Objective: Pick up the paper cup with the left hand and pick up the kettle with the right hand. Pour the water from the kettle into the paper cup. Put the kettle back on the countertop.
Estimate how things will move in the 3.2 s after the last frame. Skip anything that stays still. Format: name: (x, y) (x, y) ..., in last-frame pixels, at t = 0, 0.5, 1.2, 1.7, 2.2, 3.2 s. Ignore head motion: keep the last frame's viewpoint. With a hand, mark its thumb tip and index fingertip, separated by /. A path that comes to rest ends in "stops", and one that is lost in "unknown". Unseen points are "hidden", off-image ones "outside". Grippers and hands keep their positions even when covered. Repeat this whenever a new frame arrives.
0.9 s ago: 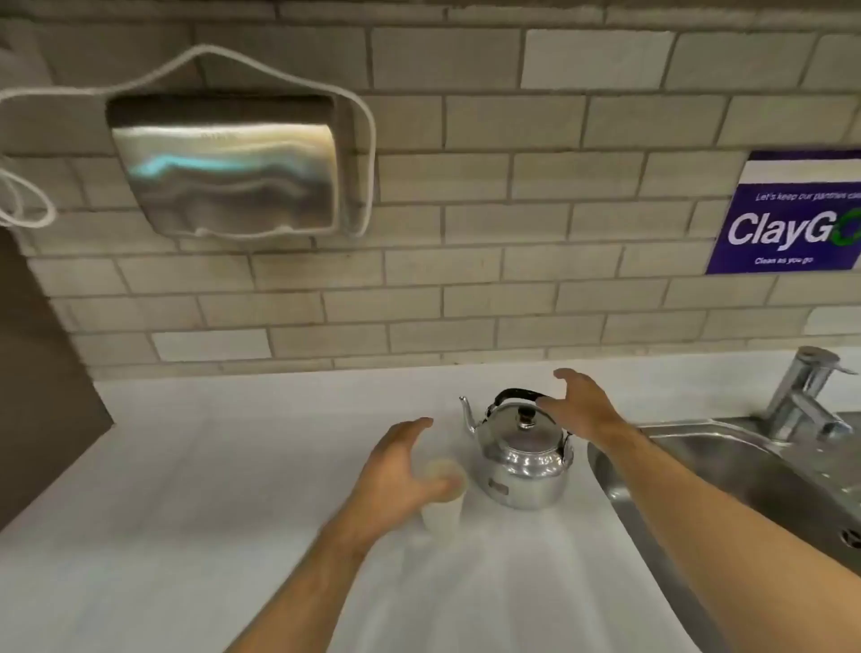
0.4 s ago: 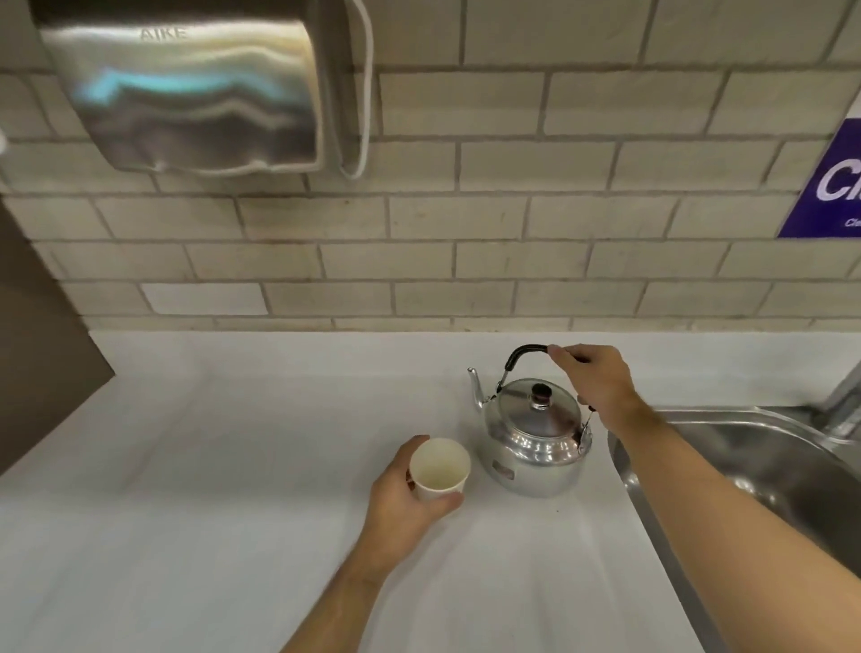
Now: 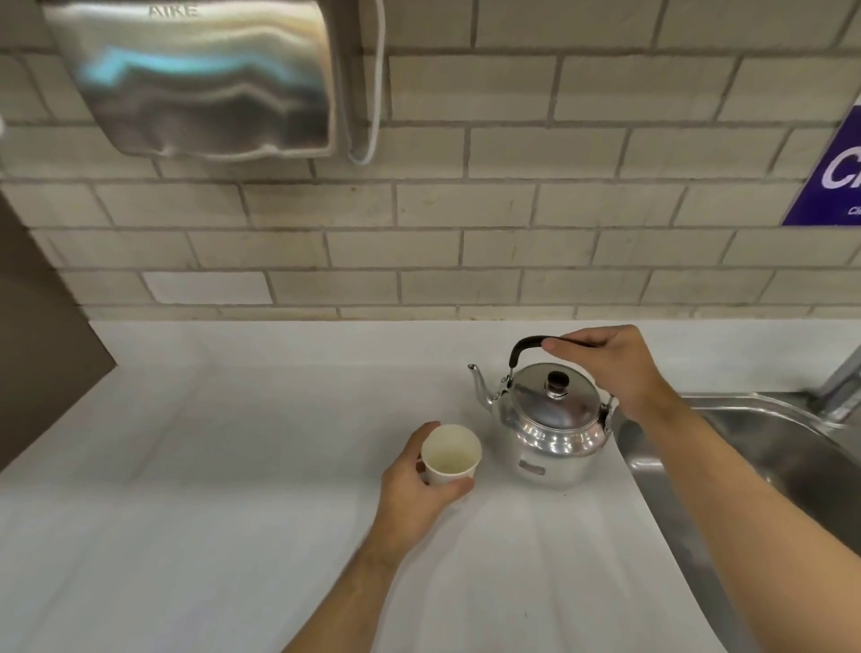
silver kettle with black handle: (553, 425) (566, 448) (568, 447) (571, 442) (572, 437) (567, 460)
right hand: (544, 349)/(549, 345) (536, 363)/(530, 347) (524, 372)/(518, 358) (523, 369)/(517, 356) (521, 366)/(518, 353) (554, 367)/(556, 356)

